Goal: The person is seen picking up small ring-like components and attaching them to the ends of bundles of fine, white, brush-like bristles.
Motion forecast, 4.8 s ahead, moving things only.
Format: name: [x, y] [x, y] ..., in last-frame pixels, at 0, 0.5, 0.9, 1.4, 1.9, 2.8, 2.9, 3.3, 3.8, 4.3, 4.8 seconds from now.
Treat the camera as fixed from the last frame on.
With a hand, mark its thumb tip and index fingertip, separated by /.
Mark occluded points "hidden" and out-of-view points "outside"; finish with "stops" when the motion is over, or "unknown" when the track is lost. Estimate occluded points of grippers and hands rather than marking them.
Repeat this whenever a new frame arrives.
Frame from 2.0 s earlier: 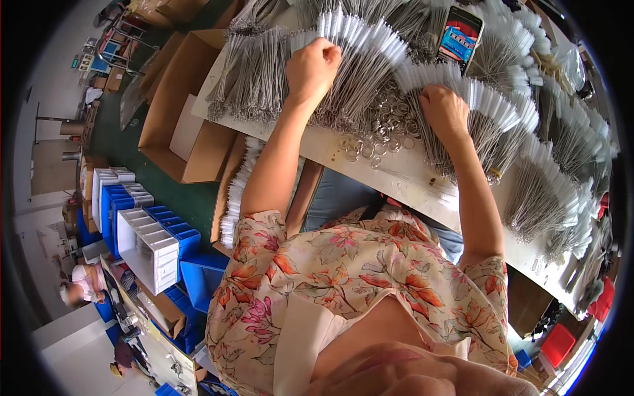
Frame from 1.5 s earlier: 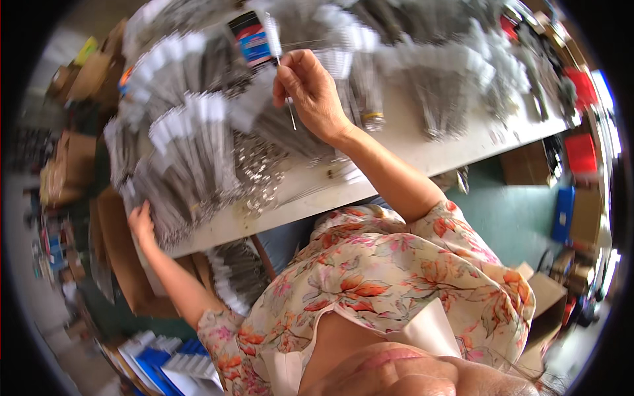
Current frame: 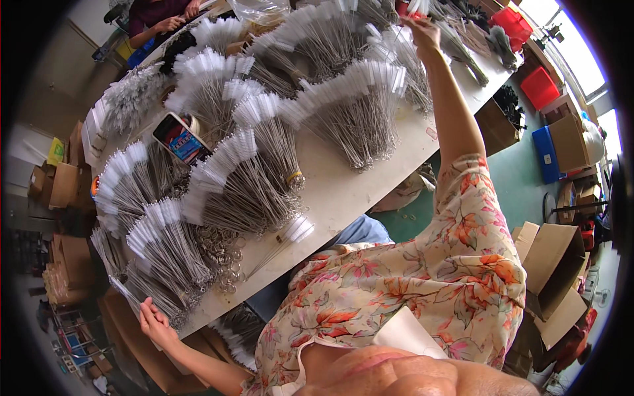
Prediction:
bunch of white wire brushes: [281, 245] [281, 245] [281, 245] [281, 245] [281, 245] [281, 245] [281, 245] [270, 261] [248, 280] [246, 282] [256, 279]
bunch of white wire brushes: [416, 12] [275, 48] [203, 319] [219, 277] [234, 299] [295, 280] [351, 214] [290, 258] [258, 280] [218, 301] [222, 307]
small metal ring: hidden hidden hidden hidden hidden [228, 296] [230, 294] [236, 290] [215, 301] [208, 310] [208, 310]
left hand: [141, 305]/[147, 298] [180, 281]/[176, 268] [202, 288]/[193, 290] [224, 308]/[148, 300] [228, 308]/[202, 300] [285, 288]/[277, 280] [260, 284]/[245, 276] [239, 292]/[236, 291] [216, 300]/[214, 293] [216, 305]/[199, 297] [212, 302]/[202, 292]
right hand: [401, 17]/[406, 21] [279, 76]/[260, 94] [218, 284]/[205, 267] [223, 276]/[223, 277] [234, 299]/[237, 300] [298, 282]/[303, 284] [321, 240]/[321, 237] [266, 281]/[263, 280] [241, 296]/[243, 295] [219, 301]/[218, 297] [220, 302]/[221, 298]

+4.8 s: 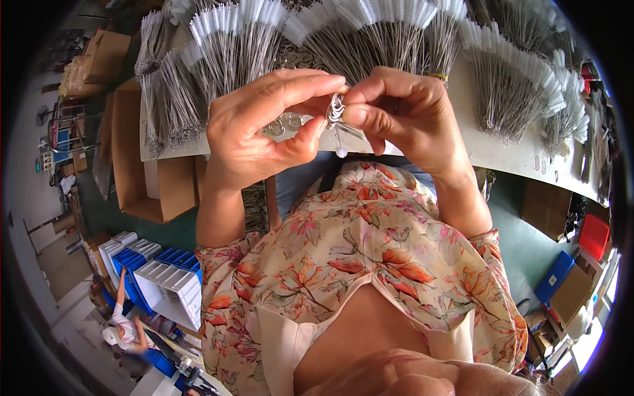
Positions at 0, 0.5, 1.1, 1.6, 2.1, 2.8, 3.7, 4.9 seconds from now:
bunch of white wire brushes: [347, 129] [395, 112] [456, 169] [373, 184] [292, 177] [177, 296] hidden hidden
bunch of white wire brushes: [338, 121] [354, 107] [367, 126] [345, 137] [314, 143] [192, 262] hidden hidden
small metal ring: [334, 105] [351, 98] [377, 121] [327, 125] [290, 142] [177, 246] hidden hidden
left hand: [319, 105]/[332, 76] [333, 104]/[337, 77] [344, 113]/[367, 90] [305, 109]/[319, 104] [282, 123]/[288, 118] [173, 241]/[178, 237] [261, 218]/[260, 217] [187, 10]/[187, 13]
right hand: [350, 110]/[346, 109] [365, 113]/[362, 106] [375, 137]/[372, 131] [357, 138]/[352, 139] [320, 138]/[317, 133] [281, 186]/[280, 183] [281, 178]/[279, 176] outside

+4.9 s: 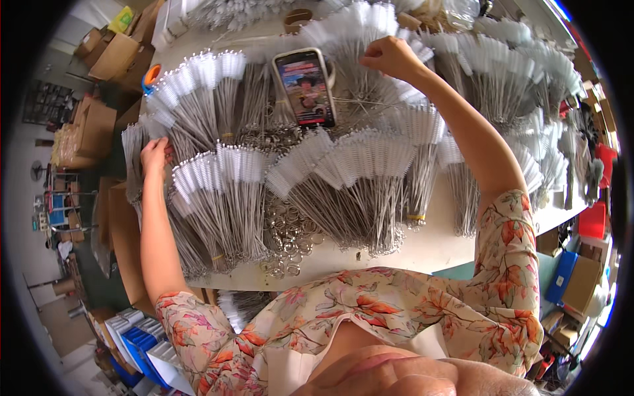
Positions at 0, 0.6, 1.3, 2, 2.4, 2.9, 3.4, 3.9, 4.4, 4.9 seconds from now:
bunch of white wire brushes: hidden [251, 60] [228, 73] [208, 74] [201, 167] [218, 212] [335, 279] [410, 277] [371, 293] [420, 274]
left hand: [165, 137]/[166, 139] [255, 82]/[247, 92] [238, 75]/[236, 80] [219, 85]/[225, 79] [201, 191]/[220, 183] [222, 237]/[243, 236] [343, 279]/[341, 275] [373, 294]/[383, 299] [359, 305]/[356, 298] [307, 256]/[305, 251]
right hand: [363, 62]/[370, 60] [447, 18]/[438, 23] [436, 66]/[441, 63] [463, 54]/[464, 58] [471, 71]/[472, 67] [523, 38]/[517, 45] [402, 301]/[379, 280] [415, 279]/[401, 275] [366, 292]/[366, 290] [390, 281]/[391, 275]

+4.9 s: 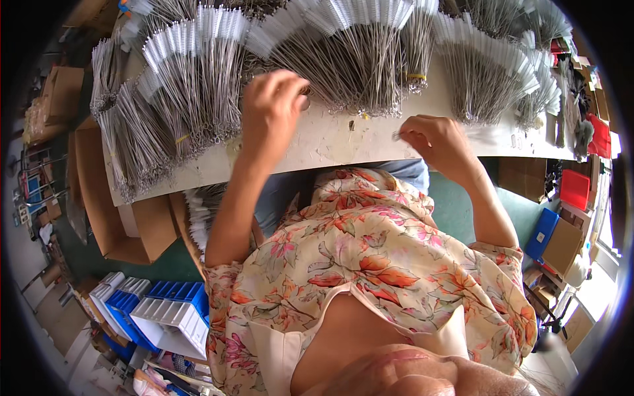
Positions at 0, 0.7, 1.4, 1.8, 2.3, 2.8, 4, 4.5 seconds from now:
bunch of white wire brushes: [436, 139] [381, 144] [337, 113] [330, 121] [370, 136] stops
small metal ring: [305, 91] [324, 116] [307, 119] [314, 119] [301, 136] [287, 145] stops
bunch of white wire brushes: hidden hidden hidden hidden hidden hidden [522, 23] [528, 116]
left hand: [304, 96]/[302, 84] [330, 106]/[332, 101] [315, 124]/[315, 96] [320, 126]/[325, 96] [232, 60]/[225, 50] [192, 67]/[186, 73] [122, 137]/[125, 144] [128, 124]/[129, 128]
right hand: [406, 136]/[405, 131] [355, 146]/[350, 137] [353, 113]/[340, 111] [343, 120]/[338, 122] [324, 140]/[321, 136] [409, 54]/[412, 55] [523, 21]/[505, 14] [527, 103]/[524, 107]

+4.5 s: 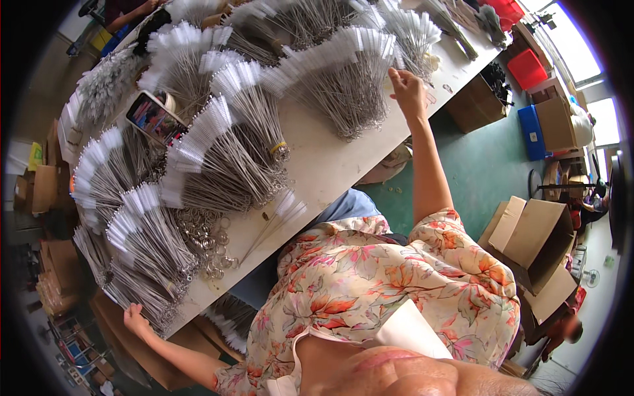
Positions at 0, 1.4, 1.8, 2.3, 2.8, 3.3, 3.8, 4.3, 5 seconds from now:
bunch of white wire brushes: [404, 79] [443, 12] [433, 48] [427, 28] [283, 151] [235, 193] [231, 209] [217, 208] [233, 232]
left hand: [131, 303]/[134, 304] [146, 323]/[142, 309] [151, 312]/[154, 298] [158, 303]/[162, 291] [234, 204]/[233, 177] [237, 214]/[240, 207] [202, 226]/[207, 218] [230, 223]/[224, 213] [233, 252]/[221, 249]
right hand: [392, 71]/[395, 75] [446, 0]/[437, 1] [420, 45]/[426, 52] [421, 26]/[428, 33] [279, 207]/[285, 198] [221, 195]/[210, 207] [225, 209]/[207, 221] [213, 216]/[199, 219] [213, 201]/[203, 214]

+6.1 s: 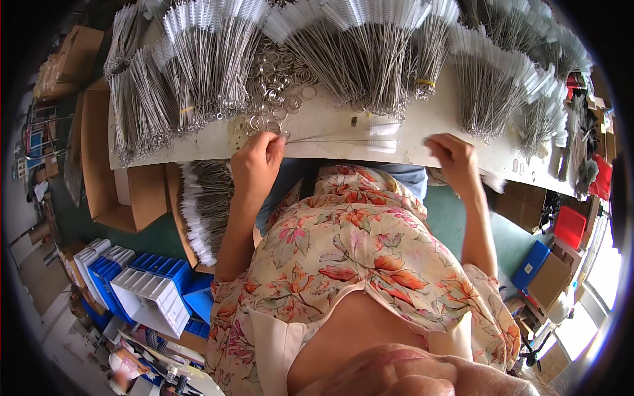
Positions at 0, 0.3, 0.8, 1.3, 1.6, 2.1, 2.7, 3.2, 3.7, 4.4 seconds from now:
bunch of white wire brushes: [347, 138] [348, 141] [312, 141] [325, 138] [293, 127] [309, 161] [191, 247] [222, 242] hidden hidden
small metal ring: [283, 136] [274, 133] [294, 126] [305, 104] [295, 110] [283, 138] [172, 209] hidden hidden hidden
bunch of white wire brushes: [464, 166] [359, 151] [331, 145] [317, 137] [310, 130] [305, 183] [181, 276] [219, 246] hidden hidden
left hand: [279, 138]/[275, 137] [272, 136]/[273, 130] [290, 142]/[296, 118] [286, 109]/[306, 75] [282, 112]/[288, 112] [266, 157]/[281, 148] [143, 256]/[154, 241] [242, 223]/[242, 221] [239, 226]/[238, 228] [154, 23]/[151, 32]
right hand: [432, 146]/[429, 144] [309, 155]/[307, 150] [328, 147]/[320, 148] [324, 126]/[317, 116] [326, 134]/[322, 122] [307, 163]/[303, 150] [262, 195]/[261, 184] [279, 178]/[280, 176] [280, 175]/[280, 173] [435, 13]/[434, 9]

